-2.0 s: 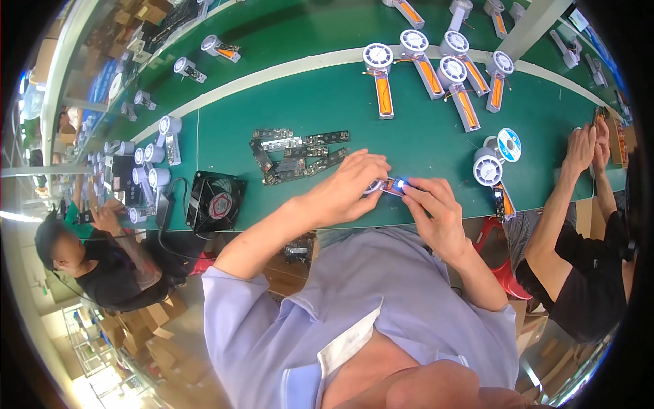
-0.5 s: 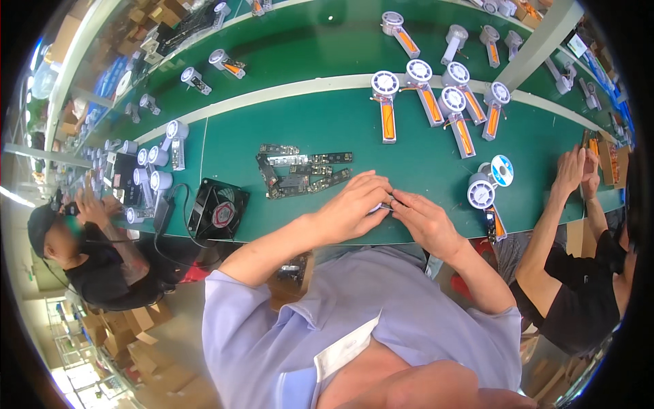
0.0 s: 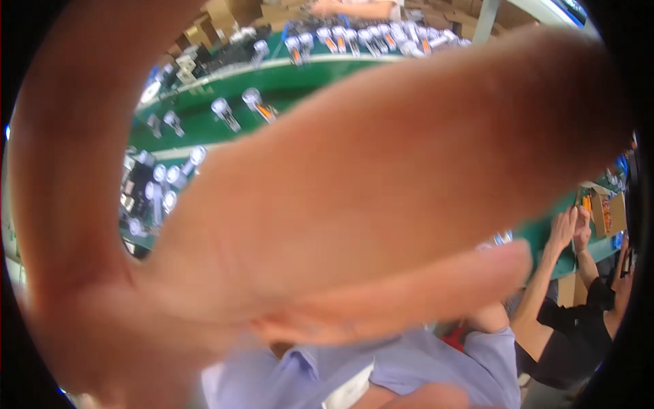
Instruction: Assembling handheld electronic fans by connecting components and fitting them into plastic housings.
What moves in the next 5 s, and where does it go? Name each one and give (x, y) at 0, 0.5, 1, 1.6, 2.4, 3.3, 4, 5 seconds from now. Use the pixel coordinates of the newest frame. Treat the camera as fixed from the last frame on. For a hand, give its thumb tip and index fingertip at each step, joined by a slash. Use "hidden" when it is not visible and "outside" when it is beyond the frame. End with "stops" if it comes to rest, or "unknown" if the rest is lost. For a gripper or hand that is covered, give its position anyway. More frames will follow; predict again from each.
lavender handheld fan with orange battery: (386, 229) (369, 179) (344, 114) stops
lavender handheld fan with orange battery: (431, 110) (423, 103) (419, 99) (405, 229) (415, 234) (412, 250) (415, 247) (411, 245)
narrow black circuit board: hidden hidden hidden (358, 232) (427, 246) (429, 244) (438, 262) (407, 272)
right hand: (399, 217)/(398, 205) (355, 119)/(355, 116) (419, 113)/(423, 106) (411, 249)/(417, 230) (426, 256)/(430, 248) (426, 246)/(430, 241) (428, 265)/(430, 255) (408, 277)/(412, 265)

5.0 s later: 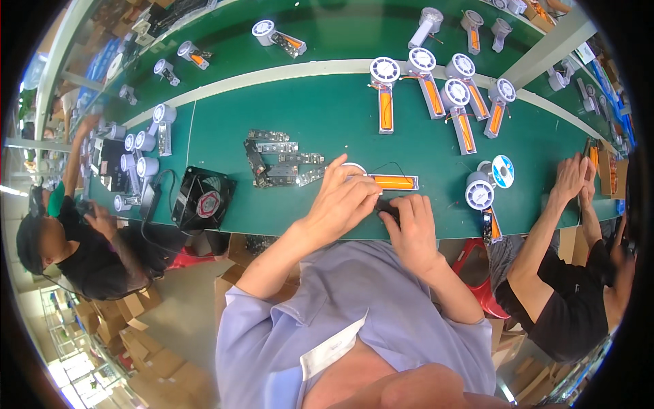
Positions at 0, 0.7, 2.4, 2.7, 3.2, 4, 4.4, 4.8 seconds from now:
narrow black circuit board: (387, 208) (400, 202) (388, 197) (392, 193) (398, 194) (403, 199) (400, 199) (396, 196)
left hand: (372, 197)/(377, 190) (376, 194)/(378, 189) (361, 190)/(364, 177) (374, 189)/(375, 185) (376, 189)/(376, 186) (376, 188)/(378, 180) stops
right hand: (389, 214)/(393, 201) (389, 199)/(392, 184) (385, 195)/(386, 183) (382, 198)/(384, 185) (391, 193)/(394, 183) (395, 192)/(399, 178) (391, 191)/(394, 177) (390, 192)/(393, 177)

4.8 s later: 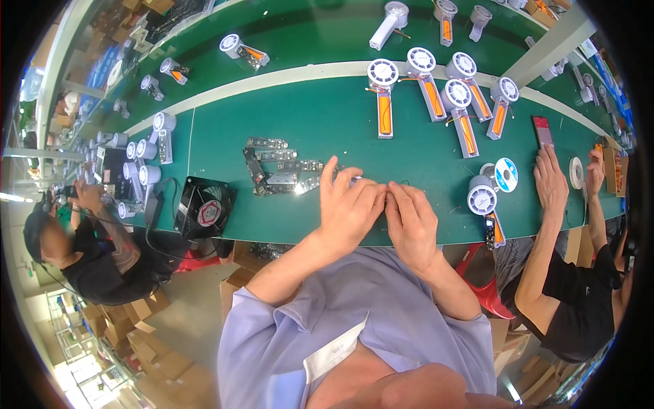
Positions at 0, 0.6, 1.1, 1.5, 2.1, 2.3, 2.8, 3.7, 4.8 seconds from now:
lavender handheld fan with orange battery: hidden hidden hidden hidden (376, 189) (377, 192) (369, 189) (376, 198) (273, 25)
narrow black circuit board: (395, 202) (397, 202) hidden hidden hidden (401, 208) (386, 193) (397, 203) hidden
left hand: (380, 193)/(380, 190) (379, 192)/(381, 187) (378, 191)/(377, 188) (377, 195)/(381, 189) (375, 197)/(379, 187) (370, 191)/(374, 184) (370, 193)/(374, 174) (370, 205)/(373, 189) (324, 184)/(322, 170)
right hand: (390, 198)/(393, 183) (390, 197)/(392, 183) (388, 193)/(390, 180) (390, 196)/(391, 181) (394, 200)/(392, 183) (393, 205)/(392, 186) (388, 204)/(384, 186) (392, 213)/(398, 193) (294, 41)/(299, 41)

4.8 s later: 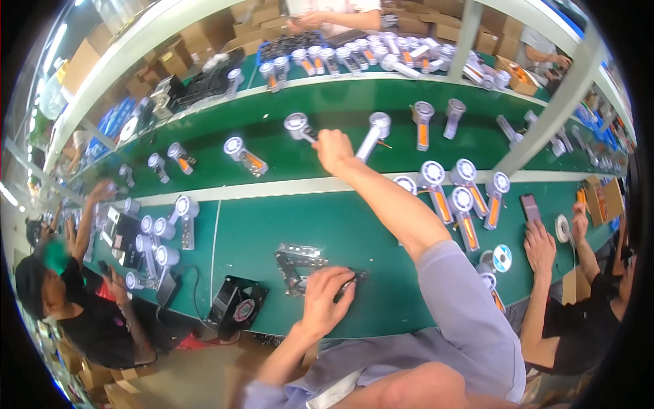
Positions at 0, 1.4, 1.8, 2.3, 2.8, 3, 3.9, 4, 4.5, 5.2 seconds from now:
lavender handheld fan with orange battery: (374, 135) (364, 133) (368, 150) (380, 298) (396, 304) (390, 305) (397, 304) stops
lavender handheld fan with orange battery: (422, 123) (412, 119) (409, 125) (408, 241) stops
narrow black circuit board: hidden hidden hidden hidden (357, 277) (354, 275) (425, 300) stops
left hand: (352, 285)/(351, 274) (357, 163)/(345, 142) (361, 165)/(356, 162) (397, 321)/(392, 297) (356, 297)/(358, 285) (345, 284)/(348, 271) (379, 314)/(393, 308) (379, 316)/(391, 311) (397, 304)/(400, 296) (402, 303)/(402, 299)
right hand: (318, 146)/(322, 147) (402, 139)/(413, 136) (402, 138)/(411, 138) (412, 267)/(423, 250) (398, 309)/(398, 293) (392, 310)/(392, 290) (420, 301)/(417, 294) (415, 301)/(413, 295) (413, 301)/(411, 287) (412, 300)/(415, 288)

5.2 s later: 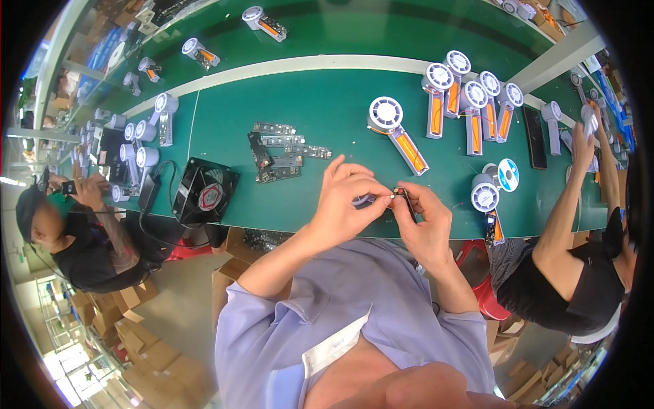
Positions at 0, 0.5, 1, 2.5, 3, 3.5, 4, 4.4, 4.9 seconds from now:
narrow black circuit board: (407, 202) (405, 205) (407, 204) (409, 202) (402, 205) (398, 209) (397, 211) (394, 208) (392, 206)

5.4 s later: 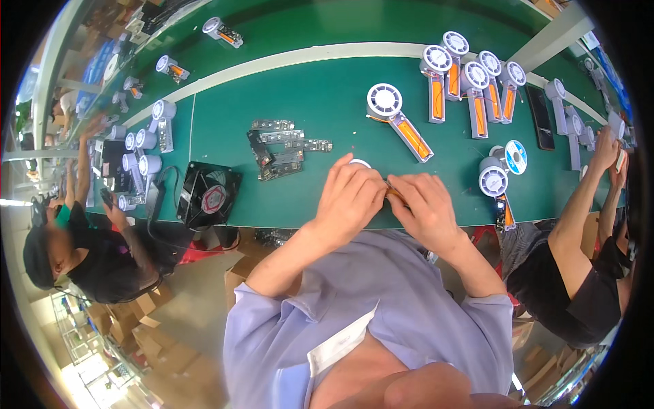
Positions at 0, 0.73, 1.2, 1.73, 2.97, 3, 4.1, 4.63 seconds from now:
lavender handheld fan with orange battery: (376, 183) (380, 188) (374, 185) (375, 188) (373, 182) (373, 182) (303, 38) (272, 13)
narrow black circuit board: (396, 194) (396, 183) (390, 191) (384, 188) (387, 190) (387, 189) (328, 48) (284, 18)
left hand: (377, 193)/(381, 186) (372, 199)/(381, 187) (366, 202)/(372, 192) (368, 197)/(377, 183) (359, 203)/(372, 193) (359, 203)/(371, 193) (326, 172)/(324, 162) (356, 158)/(347, 138)
right hand: (398, 197)/(394, 180) (407, 205)/(400, 179) (395, 206)/(396, 189) (391, 205)/(391, 189) (392, 202)/(393, 188) (392, 202)/(392, 188) (335, 61)/(330, 46) (318, 26)/(318, 6)

